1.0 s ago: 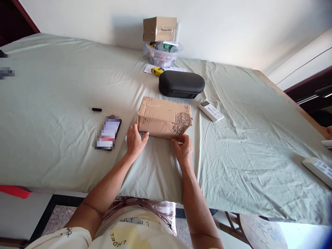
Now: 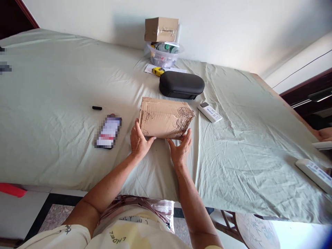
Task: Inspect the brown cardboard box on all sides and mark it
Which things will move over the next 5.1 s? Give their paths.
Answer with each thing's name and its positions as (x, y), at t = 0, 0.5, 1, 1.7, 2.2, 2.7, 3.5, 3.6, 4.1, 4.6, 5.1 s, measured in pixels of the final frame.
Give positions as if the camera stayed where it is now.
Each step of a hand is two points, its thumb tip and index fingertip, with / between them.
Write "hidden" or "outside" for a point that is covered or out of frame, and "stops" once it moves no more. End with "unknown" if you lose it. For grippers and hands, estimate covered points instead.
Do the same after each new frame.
brown cardboard box with scribbles: (166, 118) (165, 117) (167, 117) (164, 117) (163, 118) (165, 118) (158, 117) (157, 117) (151, 116) (152, 111) (157, 112)
left hand: (153, 136)/(137, 118) (148, 131)/(137, 116) (140, 132)/(139, 116) (138, 133)/(136, 120) (140, 132)/(137, 120) (155, 134)/(136, 118) (147, 128)/(129, 115) (144, 126)/(127, 114) (138, 123)/(129, 112) (160, 136)/(146, 120) (150, 132)/(149, 122)
right hand: (169, 137)/(189, 128) (180, 138)/(183, 131) (181, 138)/(181, 133) (176, 137)/(177, 136) (175, 138)/(177, 137) (164, 138)/(182, 129) (171, 138)/(175, 133) (171, 137)/(173, 135) (161, 143)/(174, 127) (166, 139)/(164, 134) (178, 135)/(187, 127)

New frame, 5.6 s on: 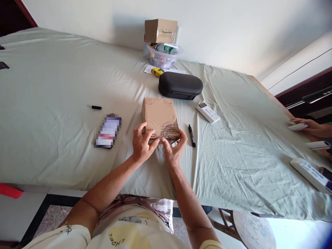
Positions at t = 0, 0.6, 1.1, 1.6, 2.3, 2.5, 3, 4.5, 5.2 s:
brown cardboard box with scribbles: (160, 120) (159, 119) (158, 115) (162, 115) (163, 117) (165, 117) (167, 117) (158, 114) (165, 118)
left hand: (159, 137)/(154, 131) (151, 131)/(149, 128) (143, 127)/(142, 123) (141, 125)/(141, 127) (147, 127)/(147, 128) (155, 134)/(144, 120) (158, 137)/(141, 118) (127, 118)/(135, 119) (152, 130)/(137, 115)
right hand: (162, 138)/(178, 129) (173, 136)/(174, 132) (175, 136)/(175, 132) (161, 140)/(168, 129) (155, 145)/(164, 130) (155, 144)/(164, 131) (160, 140)/(167, 132) (181, 135)/(180, 135) (179, 136)/(184, 132)

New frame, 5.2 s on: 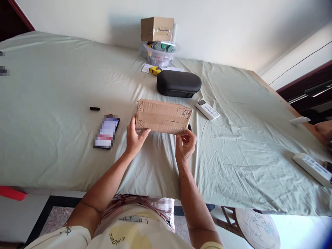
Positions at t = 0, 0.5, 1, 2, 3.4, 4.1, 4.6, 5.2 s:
brown cardboard box with scribbles: (163, 117) (161, 119) (158, 114) (147, 113) (162, 113) (157, 111) (164, 111) (164, 111)
left hand: (150, 129)/(135, 114) (157, 135)/(133, 121) (140, 127)/(131, 114) (139, 132)/(134, 118) (154, 133)/(157, 126) (147, 131)/(143, 116) (146, 135)/(145, 127) (141, 135)/(142, 135)
right hand: (178, 135)/(183, 131) (164, 135)/(180, 132) (171, 135)/(182, 127) (162, 138)/(161, 138) (167, 136)/(168, 138) (161, 140)/(162, 140) (164, 139)/(163, 140) (165, 139)/(164, 139)

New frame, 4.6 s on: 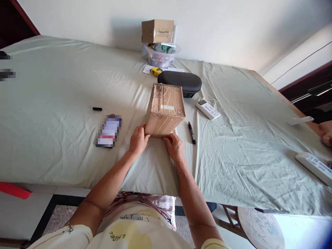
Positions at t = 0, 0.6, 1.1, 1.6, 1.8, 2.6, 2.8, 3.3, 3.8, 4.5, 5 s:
black marker pen: (191, 133) (191, 133) (191, 133) (191, 133) (191, 133) (184, 131) (185, 131) (181, 142) (157, 145) (191, 135) (183, 130)
left hand: (147, 134)/(146, 126) (142, 134)/(144, 135) (153, 132)/(144, 121) (158, 121)/(153, 99) (158, 118)/(159, 104) (158, 123)/(154, 105) (158, 123)/(154, 106) (160, 125)/(154, 105) (160, 125)/(154, 105) (158, 127)/(150, 107) (142, 119)/(142, 114)
right hand: (165, 138)/(164, 139) (166, 138)/(164, 138) (170, 139)/(168, 132) (167, 139)/(165, 135) (166, 139)/(165, 134) (182, 137)/(179, 133) (177, 134)/(183, 128) (172, 144)/(181, 137) (156, 145)/(157, 140) (184, 133)/(189, 127) (176, 135)/(179, 130)

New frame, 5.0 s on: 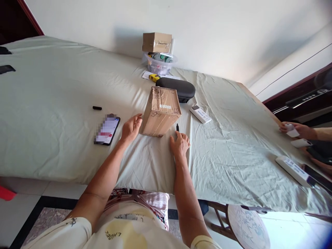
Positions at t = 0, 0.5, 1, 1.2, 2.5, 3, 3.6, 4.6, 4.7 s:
brown cardboard box with scribbles: (161, 111) (161, 111) (161, 111) (161, 111) (161, 111) (161, 111) (161, 111) (169, 111) (168, 111)
smartphone with ring: (107, 130) (107, 130) (117, 131) (124, 128) (157, 133) (145, 126) (122, 122) (116, 128) (116, 128)
left hand: (140, 119)/(141, 115) (124, 127)/(112, 116) (125, 128)/(119, 116) (130, 124)/(121, 110) (149, 143)/(140, 122) (154, 135)/(132, 111) (129, 127)/(117, 108) (162, 115)/(160, 100) (160, 113)/(157, 103)
right hand: (171, 137)/(174, 132) (173, 135)/(177, 130) (180, 132)/(182, 128) (178, 133)/(177, 131) (156, 150)/(152, 151) (152, 146)/(147, 143) (151, 140)/(148, 134) (160, 137)/(161, 131) (160, 136)/(161, 131)

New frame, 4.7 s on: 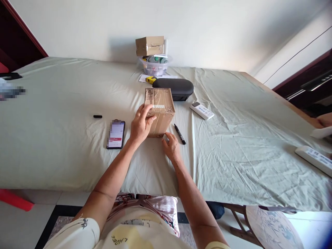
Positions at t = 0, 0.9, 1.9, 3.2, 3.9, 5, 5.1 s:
brown cardboard box with scribbles: (159, 112) (153, 114) (150, 115) (150, 106) (155, 111) stops
left hand: (155, 115)/(153, 105) (136, 130)/(135, 127) (152, 128)/(136, 123) (156, 135)/(155, 125) (150, 132)/(153, 125) (143, 128)/(145, 121) (144, 128)/(145, 121)
right hand: (162, 138)/(162, 132) (172, 133)/(173, 126) (160, 133)/(175, 130) (157, 140)/(154, 129) (173, 134)/(179, 123) (172, 132)/(174, 127) (174, 132)/(175, 127)

